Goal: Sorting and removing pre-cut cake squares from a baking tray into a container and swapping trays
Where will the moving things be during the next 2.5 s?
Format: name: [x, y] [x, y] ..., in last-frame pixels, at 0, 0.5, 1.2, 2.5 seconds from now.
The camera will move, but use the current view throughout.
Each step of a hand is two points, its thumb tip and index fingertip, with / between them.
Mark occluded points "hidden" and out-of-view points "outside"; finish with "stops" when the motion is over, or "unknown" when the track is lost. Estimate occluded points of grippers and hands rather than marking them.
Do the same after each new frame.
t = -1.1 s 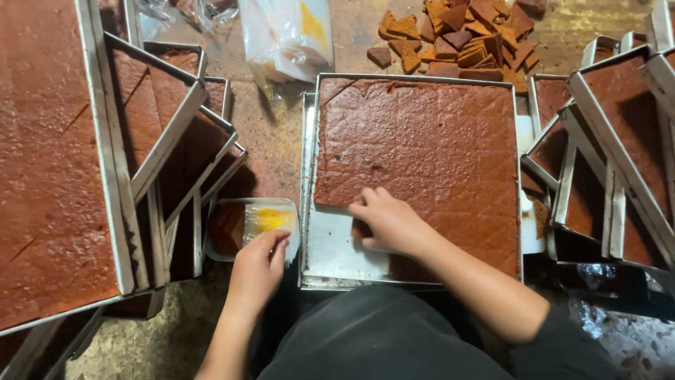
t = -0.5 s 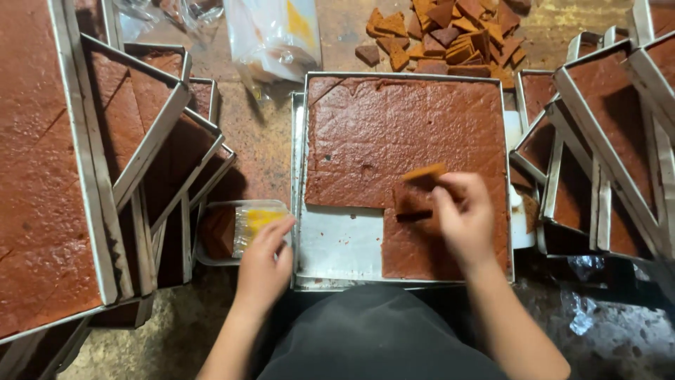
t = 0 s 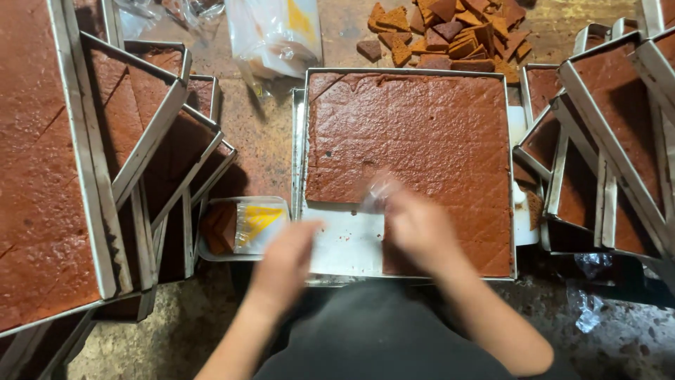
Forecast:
triangular brown cake piece: hidden [364, 253] [341, 221] hidden
left hand: [314, 248]/[323, 229] [284, 246]/[290, 237] [304, 255]/[319, 222] [286, 246]/[286, 250]
right hand: [389, 214]/[380, 196] [386, 246]/[384, 225] [338, 239]/[327, 219] [324, 192]/[303, 188]

